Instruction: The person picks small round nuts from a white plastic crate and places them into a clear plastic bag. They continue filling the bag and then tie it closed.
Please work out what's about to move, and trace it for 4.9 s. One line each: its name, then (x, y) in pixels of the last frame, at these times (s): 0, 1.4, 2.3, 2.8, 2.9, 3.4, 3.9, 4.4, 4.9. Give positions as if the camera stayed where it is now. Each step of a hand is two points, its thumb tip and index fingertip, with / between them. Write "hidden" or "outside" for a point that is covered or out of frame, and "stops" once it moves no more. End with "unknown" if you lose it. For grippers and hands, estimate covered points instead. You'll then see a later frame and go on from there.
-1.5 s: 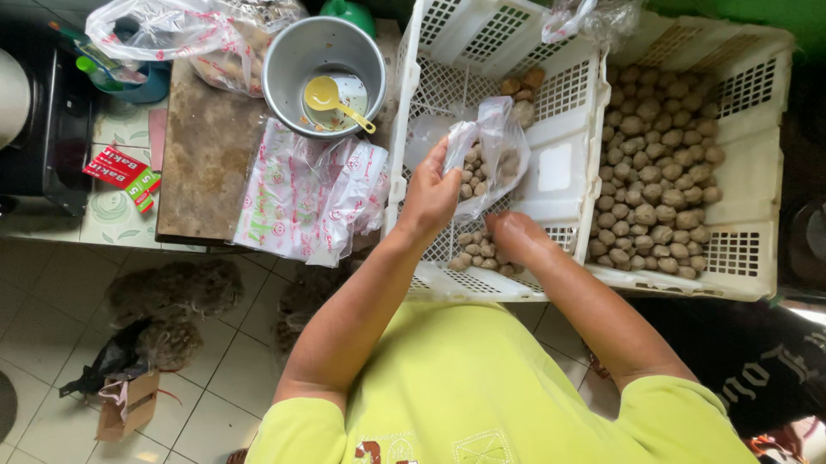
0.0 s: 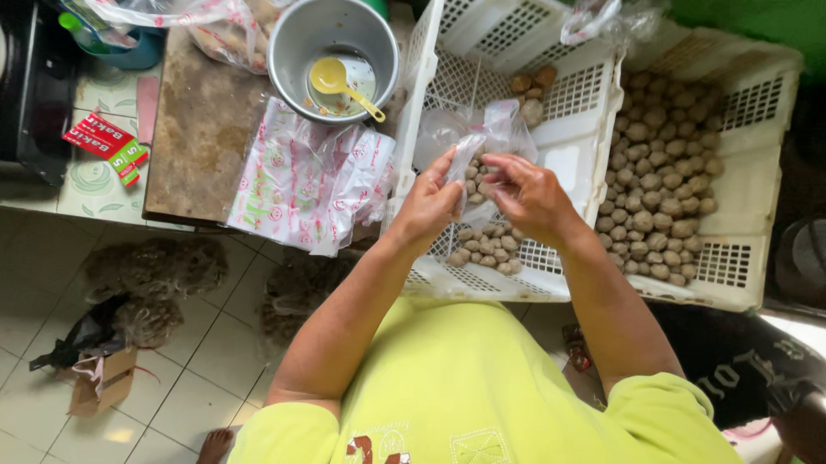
right hand: (495, 193)/(488, 168) (503, 251)/(498, 233) (499, 209)/(496, 180) (499, 219)/(494, 218) (501, 212)/(491, 204) (489, 205)/(489, 167) (502, 230)/(488, 216) (495, 240)/(494, 230) (488, 232)/(482, 224)

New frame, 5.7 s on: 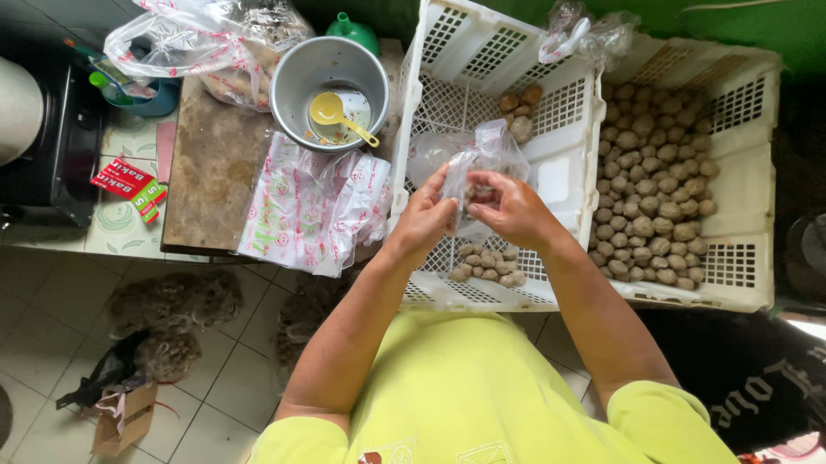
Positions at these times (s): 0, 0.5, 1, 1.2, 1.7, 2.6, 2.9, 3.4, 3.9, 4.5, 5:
left hand: (455, 201)/(456, 161) (454, 201)/(459, 160) (454, 193)/(462, 154) (454, 195)/(461, 153) (455, 193)/(461, 152) (457, 194)/(468, 155) (456, 194)/(468, 156) (456, 196)/(466, 159) (455, 197)/(464, 161) (463, 189)/(469, 168) (463, 194)/(472, 173)
right hand: (480, 209)/(475, 183) (471, 246)/(445, 221) (495, 249)/(488, 250) (470, 193)/(462, 187) (534, 180)/(541, 173) (474, 252)/(468, 244) (472, 254)/(468, 247) (472, 258)/(470, 245) (468, 256)/(468, 244) (465, 252)/(468, 238) (467, 236)/(456, 228)

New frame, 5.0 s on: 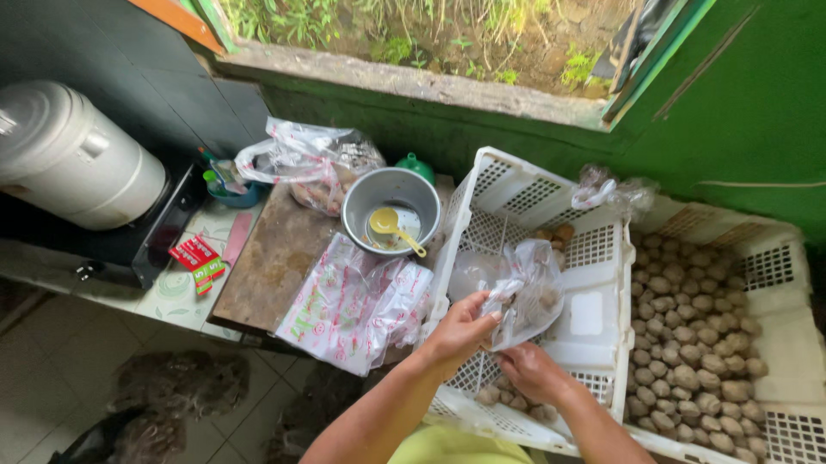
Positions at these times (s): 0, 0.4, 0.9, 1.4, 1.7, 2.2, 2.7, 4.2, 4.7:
clear plastic bag of nuts: (524, 296) (525, 292) (521, 292) (522, 292) (521, 294) (521, 292) (517, 306) (515, 311) (519, 313)
left hand: (500, 315)/(509, 297) (501, 319)/(509, 299) (492, 301)/(503, 300) (490, 298)/(500, 303) (491, 299)/(497, 311) (493, 304)/(507, 299) (491, 308)/(498, 287) (488, 329)/(484, 284) (489, 331)/(487, 287)
right hand: (499, 360)/(487, 350) (505, 378)/(503, 366) (509, 367)/(506, 357) (509, 366)/(508, 356) (501, 365)/(504, 357) (519, 321)/(510, 299) (538, 351)/(552, 355) (521, 379)/(524, 370) (525, 393)/(518, 389)

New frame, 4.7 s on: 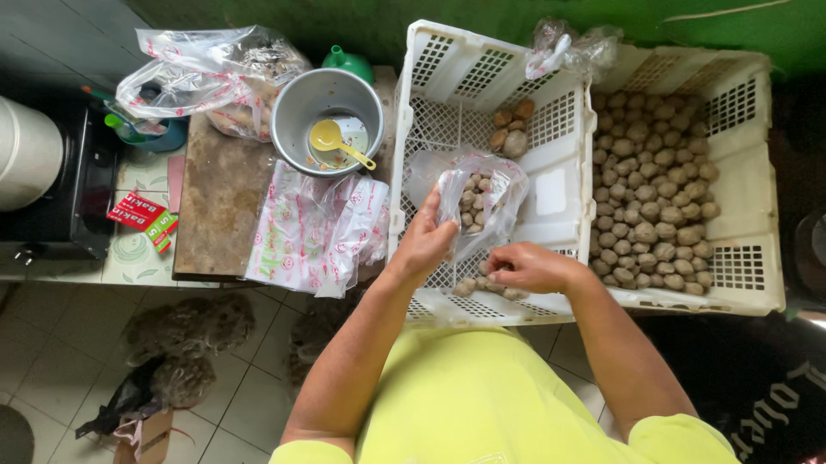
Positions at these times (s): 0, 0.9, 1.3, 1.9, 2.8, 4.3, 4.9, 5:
right hand: (497, 275)/(491, 272) (497, 271)/(477, 261) (492, 228)/(489, 208) (502, 286)/(498, 279) (505, 260)/(492, 253) (475, 267)/(476, 268) (487, 263)/(488, 262) (482, 262)/(486, 265)

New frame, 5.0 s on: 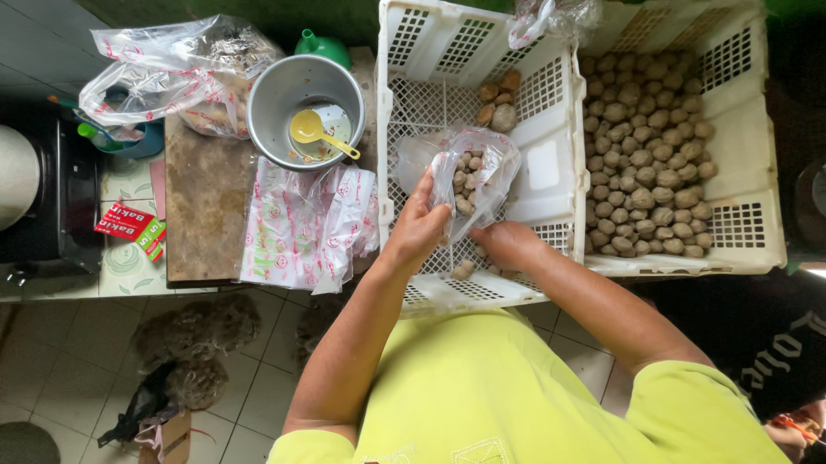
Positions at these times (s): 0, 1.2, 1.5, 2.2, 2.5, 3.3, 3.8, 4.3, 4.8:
right hand: (478, 242)/(482, 244) (498, 247)/(487, 241) (499, 259)/(496, 251) (512, 241)/(508, 241) (508, 242)/(503, 239) (498, 235)/(497, 223) (516, 252)/(514, 250) (498, 260)/(495, 247) (496, 249)/(499, 244)

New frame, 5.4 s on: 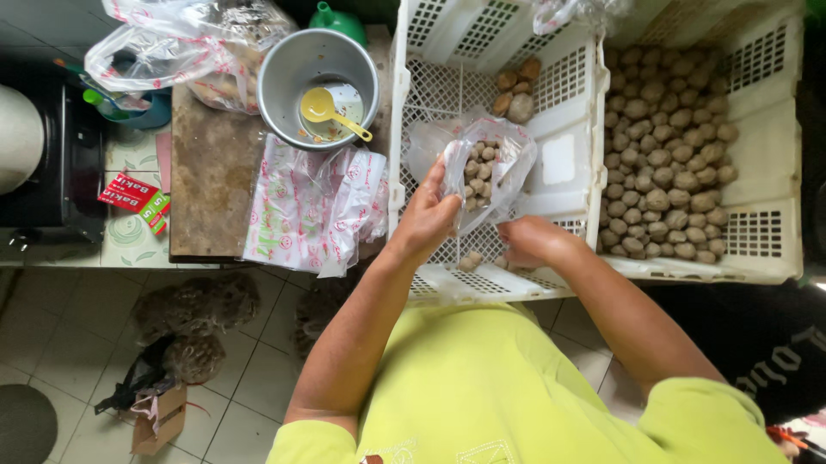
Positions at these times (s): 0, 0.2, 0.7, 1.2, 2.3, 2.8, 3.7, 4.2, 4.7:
left hand: (457, 201)/(454, 148) (458, 198)/(458, 145) (455, 202)/(454, 153) (450, 192)/(452, 165) (455, 182)/(465, 170) (459, 183)/(472, 171) (461, 183)/(476, 170) (464, 184)/(476, 161) (463, 187)/(475, 156)
right hand: (511, 254)/(505, 239) (484, 233)/(483, 215) (494, 254)/(486, 249) (494, 263)/(495, 260) (511, 245)/(506, 239) (502, 206)/(501, 187) (497, 263)/(493, 260) (495, 207)/(500, 165) (509, 269)/(506, 266)

